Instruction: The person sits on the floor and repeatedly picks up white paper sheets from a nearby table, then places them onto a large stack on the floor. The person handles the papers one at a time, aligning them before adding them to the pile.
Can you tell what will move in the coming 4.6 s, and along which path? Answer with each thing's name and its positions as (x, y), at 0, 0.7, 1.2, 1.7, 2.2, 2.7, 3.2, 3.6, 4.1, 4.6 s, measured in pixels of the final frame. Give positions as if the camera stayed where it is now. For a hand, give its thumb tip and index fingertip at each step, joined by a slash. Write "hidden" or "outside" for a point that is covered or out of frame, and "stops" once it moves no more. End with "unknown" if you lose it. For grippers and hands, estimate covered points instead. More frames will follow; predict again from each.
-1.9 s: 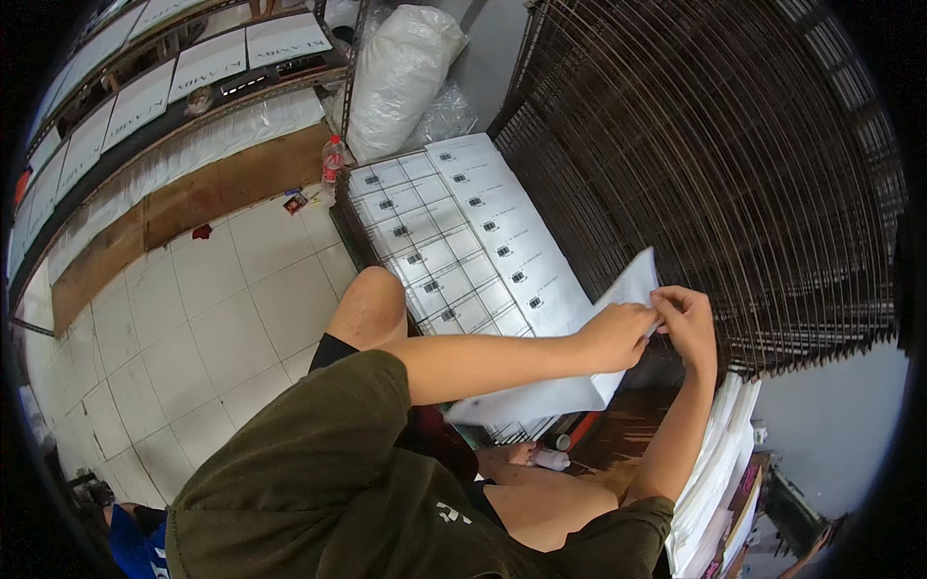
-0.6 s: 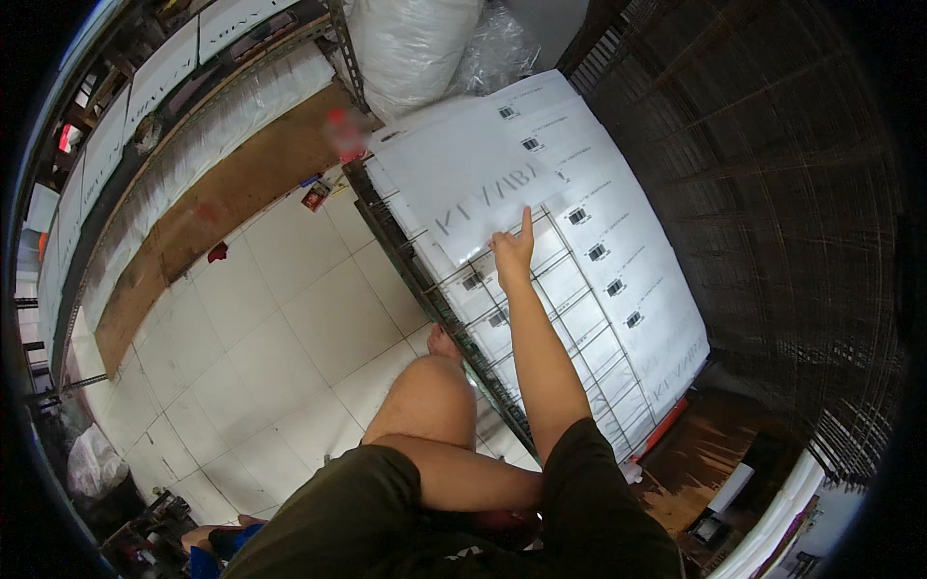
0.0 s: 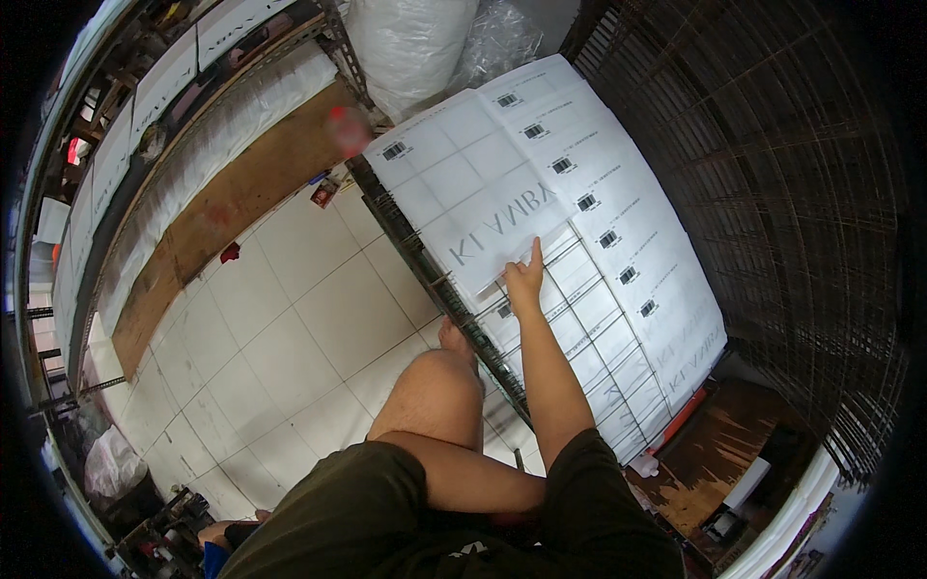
white printed KLAMBY sheet: hidden hidden hidden hidden (775, 577) hidden (744, 541) (703, 498) (673, 509) (609, 463)
left hand: (569, 523)/(579, 508) (565, 523)/(576, 507) (558, 529)/(569, 513) (517, 537)/(533, 515) (544, 510)/(560, 486) (618, 494)/(639, 476) (672, 492)/(692, 467) (687, 472)/(693, 451) (659, 482)/(654, 456) (558, 553)/(583, 529)
right hand: (510, 266)/(538, 239) (512, 273)/(540, 244) (508, 273)/(533, 250) (712, 398)/(740, 372) outside outside/(785, 572) (696, 506)/(701, 495) (706, 450)/(714, 444) (709, 440)/(713, 417) (662, 376)/(621, 314)

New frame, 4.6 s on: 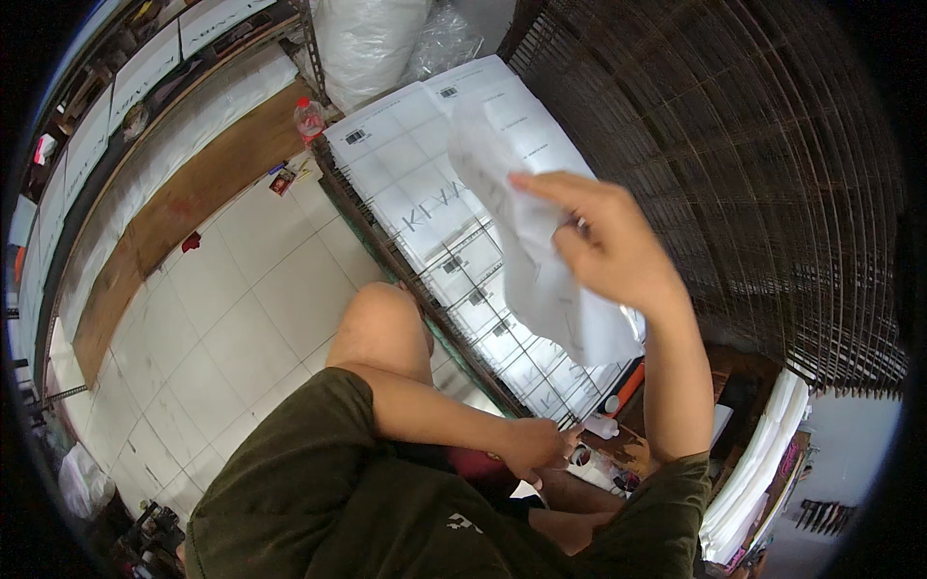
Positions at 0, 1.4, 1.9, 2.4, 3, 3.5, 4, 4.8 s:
white printed KLAMBY sheet: (536, 246) (438, 201) stops
white printed KLAMBY sheet: hidden hidden hidden hidden (782, 479) (814, 462) (634, 355) (534, 251)
left hand: (533, 488)/(552, 461) (573, 439)/(565, 412) (579, 439)/(565, 411) (577, 403)/(576, 377) (569, 383)/(570, 362) (631, 404)/(656, 377) (632, 366)/(627, 358) (515, 514)/(547, 494)
right hand: (573, 225)/(530, 177) (489, 262)/(510, 235) (488, 265)/(509, 239) (581, 291)/(602, 267) (754, 504)/(759, 504) (752, 460)/(759, 441) (668, 387)/(698, 378) (630, 307)/(594, 257)

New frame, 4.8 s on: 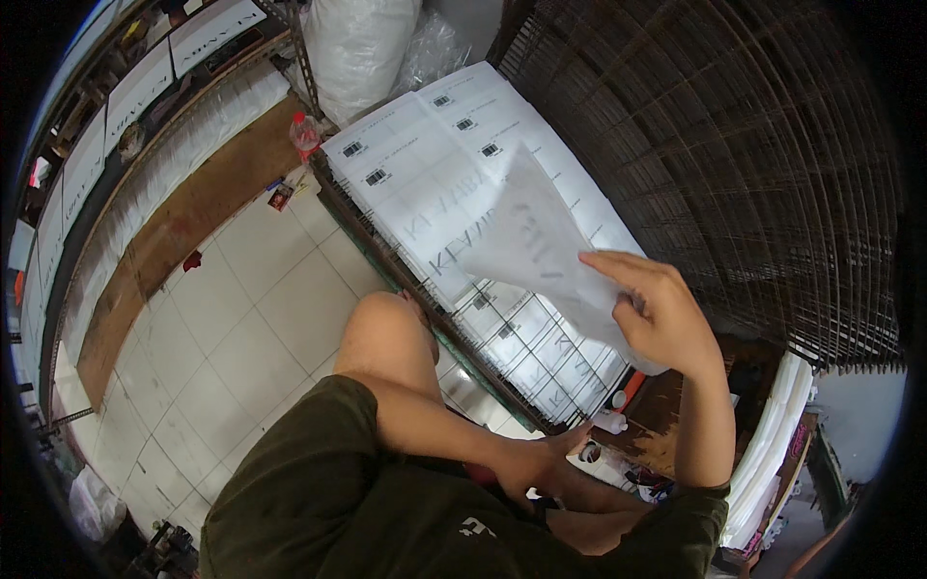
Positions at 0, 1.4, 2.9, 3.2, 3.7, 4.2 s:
white printed KLAMBY sheet: (547, 253) (467, 244) stops
left hand: (532, 511)/(562, 490) (498, 485)/(509, 479) (494, 455)/(499, 421) (497, 448)/(500, 414) (500, 440)/(501, 406) (507, 432)/(506, 401)
right hand: (634, 302)/(598, 256) (505, 307)/(526, 283) (739, 493)/(742, 492) (737, 487)/(737, 485) (748, 495)/(755, 494) (780, 515)/(774, 513)

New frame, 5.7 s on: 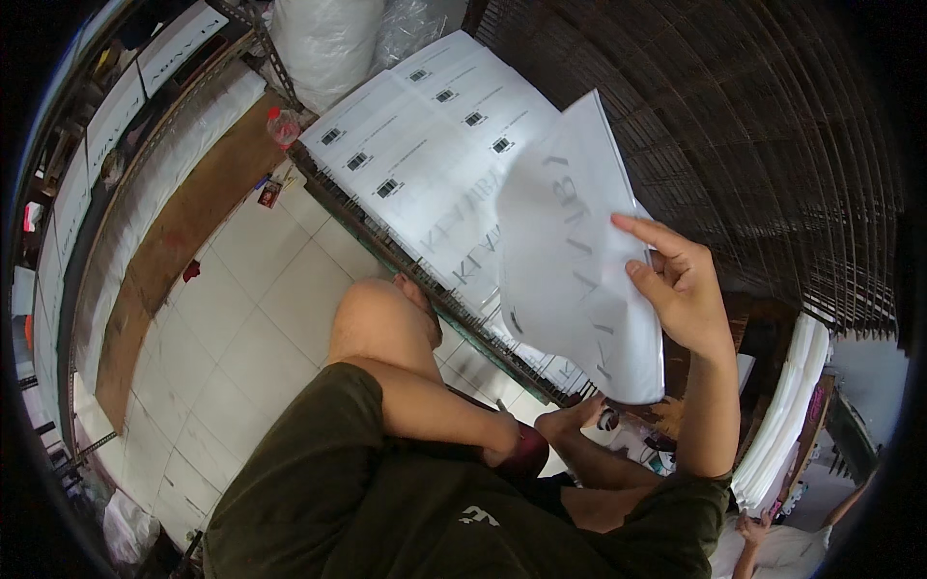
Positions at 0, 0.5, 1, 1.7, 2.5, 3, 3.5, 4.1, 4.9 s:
white printed KLAMBY sheet: (582, 253) (511, 222) (489, 248) (488, 246) (486, 245) (495, 240) stops
left hand: (506, 461)/(520, 460) (495, 452)/(509, 450) (500, 455)/(521, 451) (506, 456)/(520, 452) (508, 452)/(528, 446) (510, 450)/(522, 447) (499, 445)/(509, 435) (526, 477)/(527, 449) (500, 433)/(489, 409)
right hand: (640, 275)/(622, 217) (589, 288)/(610, 256) (539, 299)/(557, 273) (537, 297)/(555, 270) (535, 298)/(554, 270) (544, 303)/(563, 290) (575, 294)/(591, 279) (734, 351)/(744, 329) (629, 549)/(644, 527)

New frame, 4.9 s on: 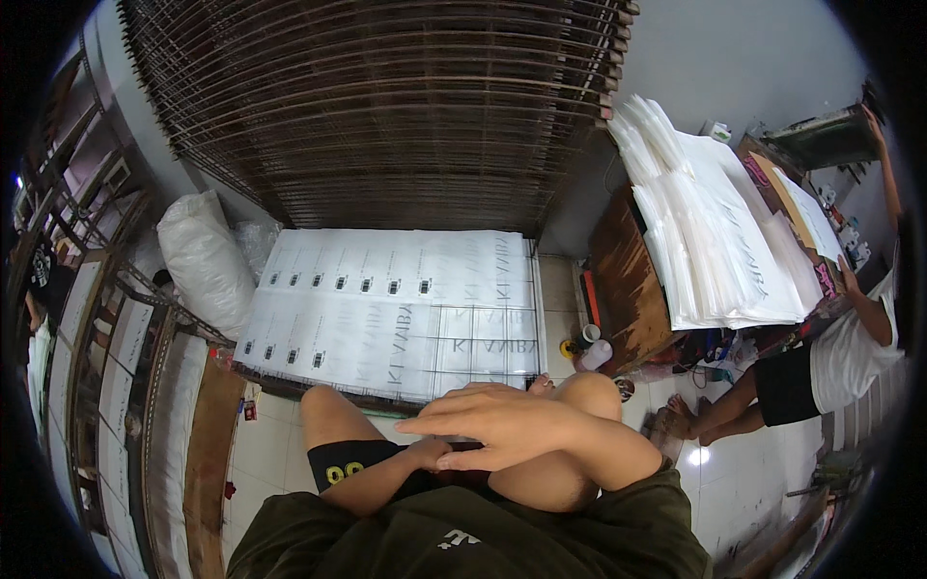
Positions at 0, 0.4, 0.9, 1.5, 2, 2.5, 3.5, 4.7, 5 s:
white printed KLAMBY sheet: (811, 214) (811, 214) (811, 214) (811, 214) (811, 214) (811, 214) (811, 214) (402, 237) (377, 327)
left hand: (467, 466)/(453, 455) (467, 466)/(450, 465) (465, 465)/(447, 466) (461, 463)/(441, 465) (459, 465)/(438, 469) (466, 464)/(440, 470) (452, 465)/(443, 456) (456, 267)/(447, 235) (456, 323)/(432, 288)
right hand: (448, 465)/(402, 428) (439, 458)/(391, 421) (445, 453)/(401, 413) (444, 450)/(402, 410) (450, 447)/(405, 407) (451, 440)/(410, 396) (786, 233)/(808, 256) (480, 132)/(524, 76) (425, 254)/(400, 230)

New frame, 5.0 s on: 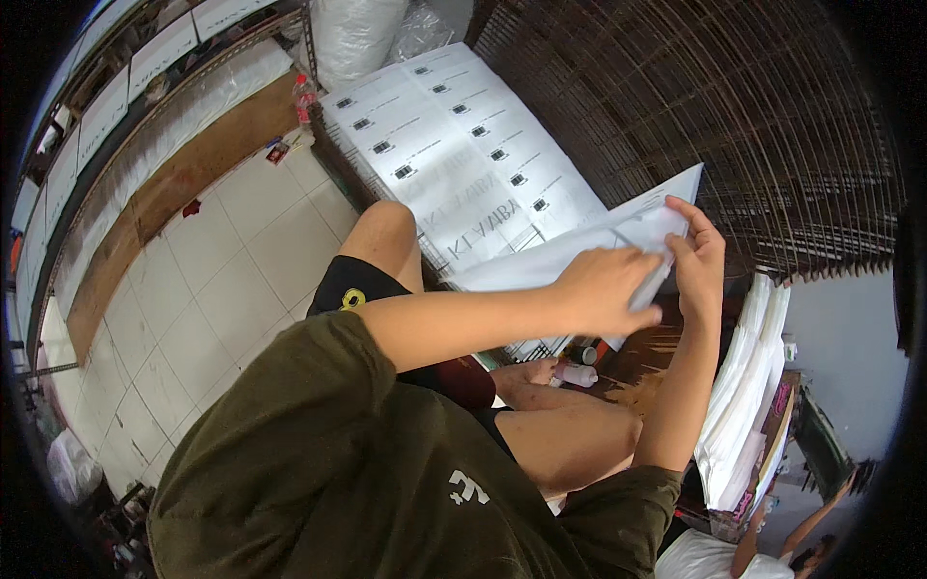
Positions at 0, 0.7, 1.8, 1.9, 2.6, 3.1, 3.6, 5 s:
white printed KLAMBY sheet: (594, 246) (530, 175) (484, 229) (483, 229) (483, 225) (497, 216) stops
white printed KLAMBY sheet: hidden hidden hidden hidden hidden hidden (811, 397) (671, 292)
left hand: (647, 308)/(653, 266) (358, 339)/(367, 306) (361, 342)/(376, 310) (361, 344)/(376, 311) (361, 346)/(376, 313) (357, 342)/(376, 310) (370, 339)/(378, 307) (680, 276)/(680, 247)
right hand: (669, 237)/(669, 200) (606, 212)/(619, 176) (514, 280)/(532, 262) (513, 280)/(531, 261) (510, 281)/(532, 263) (536, 280)/(565, 274) (753, 281)/(768, 272) (709, 273)/(711, 255)

